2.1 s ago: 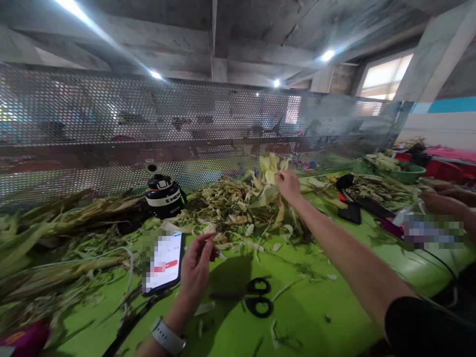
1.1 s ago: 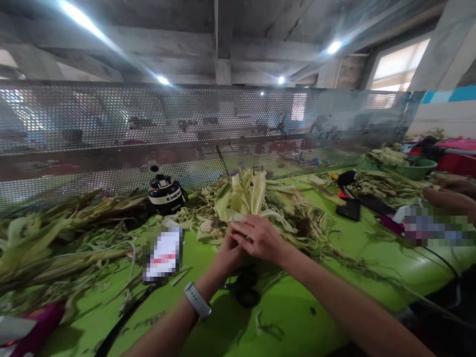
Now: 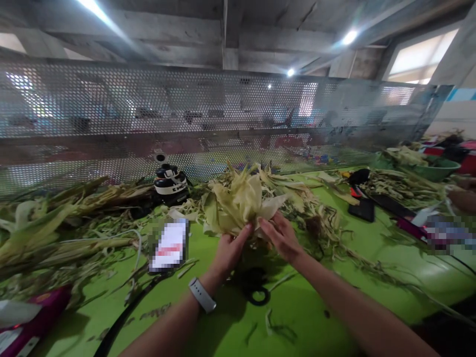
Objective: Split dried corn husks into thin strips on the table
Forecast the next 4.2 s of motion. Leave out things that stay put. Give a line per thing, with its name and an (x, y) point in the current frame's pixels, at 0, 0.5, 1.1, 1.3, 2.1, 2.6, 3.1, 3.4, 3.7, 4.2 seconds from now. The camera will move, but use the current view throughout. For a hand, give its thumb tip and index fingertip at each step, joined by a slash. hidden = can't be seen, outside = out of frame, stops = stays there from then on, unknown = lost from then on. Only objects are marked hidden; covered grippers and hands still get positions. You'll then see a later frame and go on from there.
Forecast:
corn husk bundle: (238, 205) (233, 206) (234, 205) (237, 203) (222, 206) (236, 206) (226, 207) (219, 207) (226, 204) (232, 203)
pale corn husk leaf: hidden hidden hidden hidden hidden hidden (243, 252) (275, 229) (280, 225) (282, 209)
left hand: (252, 225)/(253, 222) (243, 219)/(243, 214) (246, 220)/(247, 217) (245, 219)/(247, 219) (234, 215)/(234, 212) (249, 224)/(246, 219) unknown
right hand: (260, 221)/(254, 216) (256, 220)/(251, 220) (265, 226)/(251, 222) (262, 229)/(254, 227) (258, 239)/(251, 236) (261, 233)/(260, 234) (257, 245)/(254, 253) (266, 214)/(257, 222) (270, 208)/(259, 219) (269, 216)/(263, 211)

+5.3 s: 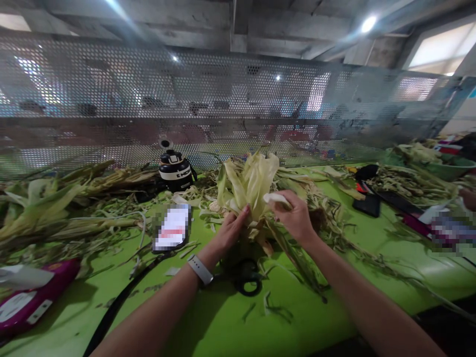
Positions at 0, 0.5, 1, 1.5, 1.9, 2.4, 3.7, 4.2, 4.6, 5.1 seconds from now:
corn husk bundle: (249, 188) (252, 188) (251, 188) (248, 188) (249, 188) (244, 177) (260, 178) (244, 181) (266, 169) (270, 175)
pale corn husk leaf: (277, 199) (277, 196) (273, 201) (277, 198) (270, 209) (275, 211) (291, 188) (301, 186) (300, 186) (306, 188)
left hand: (250, 209)/(253, 211) (251, 209)/(257, 211) (250, 208)/(254, 216) (244, 211)/(247, 212) (254, 218)/(253, 212) (248, 199)/(247, 201) (275, 192)/(275, 195) (256, 190)/(256, 195) (278, 169)/(269, 166) (268, 202)/(265, 208)
right hand: (272, 202)/(270, 198) (269, 202)/(272, 197) (274, 206)/(268, 200) (274, 204)/(269, 198) (271, 215)/(266, 207) (276, 215)/(271, 209) (284, 190)/(284, 188) (292, 184)/(288, 197) (293, 182)/(291, 184) (299, 179)/(295, 181)

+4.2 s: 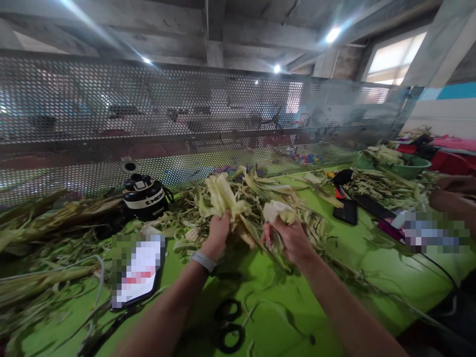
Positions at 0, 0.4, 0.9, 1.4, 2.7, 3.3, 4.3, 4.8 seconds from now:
corn husk bundle: (225, 199) (246, 185) (250, 191) stops
pale corn husk leaf: (278, 212) (279, 207) (285, 211) (239, 291) (230, 262) (231, 267) (229, 268) (229, 263)
left hand: (235, 212)/(236, 217) (256, 189)/(248, 184) (246, 230)/(245, 235) (232, 240)/(259, 252) (232, 267)/(228, 272) (229, 264)/(231, 266) stops
right hand: (268, 211)/(267, 224) (271, 205)/(271, 204) (277, 203)/(273, 202) (251, 269)/(232, 267) (232, 250)/(243, 254) (231, 255)/(243, 259) (226, 258)/(235, 257) (230, 250)/(238, 253)

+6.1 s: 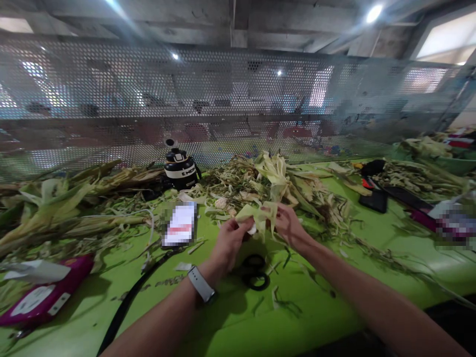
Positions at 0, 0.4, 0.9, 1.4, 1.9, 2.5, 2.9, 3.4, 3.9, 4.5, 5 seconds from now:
pale corn husk leaf: (257, 215) (270, 210) (257, 216) (269, 230) (258, 228) (260, 223) (260, 223) (258, 226) (258, 229) (257, 229) (257, 222)
left hand: (258, 222)/(255, 223) (241, 216)/(240, 216) (256, 226)/(253, 228) (181, 185)/(187, 198) (265, 223)/(263, 228) (262, 228)/(257, 236) (259, 231)/(255, 238) (261, 233)/(254, 242) (260, 236)/(257, 242) (255, 234)/(255, 241) (253, 233)/(255, 243)
right hand: (261, 210)/(265, 218) (273, 215)/(284, 222) (263, 212)/(261, 208) (260, 225)/(260, 221) (267, 219)/(256, 213) (258, 221)/(263, 225) (259, 220)/(265, 224) (260, 234)/(257, 238) (259, 238)/(257, 244) (262, 238)/(262, 241) (260, 234)/(263, 238)

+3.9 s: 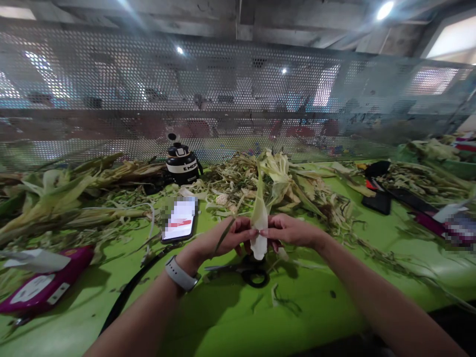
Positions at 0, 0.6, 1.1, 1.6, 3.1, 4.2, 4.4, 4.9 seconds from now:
pale corn husk leaf: (259, 226) (258, 226) (258, 219) (204, 197) (232, 197) (259, 220) (260, 220) (263, 230)
left hand: (262, 234)/(258, 240) (256, 232)/(256, 239) (253, 231)/(255, 241) (205, 199)/(208, 206) (240, 213)/(243, 218) (268, 229)/(261, 240) (267, 232)/(260, 244) (267, 236)/(260, 247)
right hand: (260, 235)/(258, 242) (263, 235)/(262, 239) (260, 232)/(263, 235) (315, 183)/(316, 189) (268, 220)/(275, 218) (266, 227)/(268, 232) (268, 227)/(269, 231) (269, 238)/(269, 243)

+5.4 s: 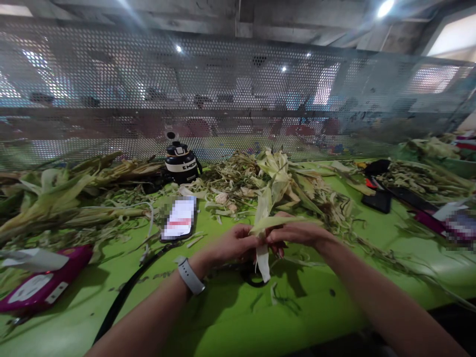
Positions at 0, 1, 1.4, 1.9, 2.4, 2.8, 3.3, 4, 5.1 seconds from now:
pale corn husk leaf: (262, 234) (262, 224) (253, 233) (256, 218) (263, 218) (256, 217) (259, 217) (268, 211) (258, 205)
left hand: (270, 240)/(264, 250) (263, 246)/(254, 258) (261, 241)/(253, 246) (261, 223)/(255, 232) (248, 214)/(253, 218) (259, 215)/(260, 218) (258, 215)/(261, 219) (242, 208)/(247, 211) (265, 220)/(269, 233)
right hand: (269, 241)/(273, 250) (279, 205)/(281, 211) (345, 175)/(348, 180) (261, 216)/(262, 222) (264, 210)/(270, 215) (256, 211)/(261, 213) (259, 210)/(262, 211) (269, 204)/(271, 205) (256, 210)/(258, 215)

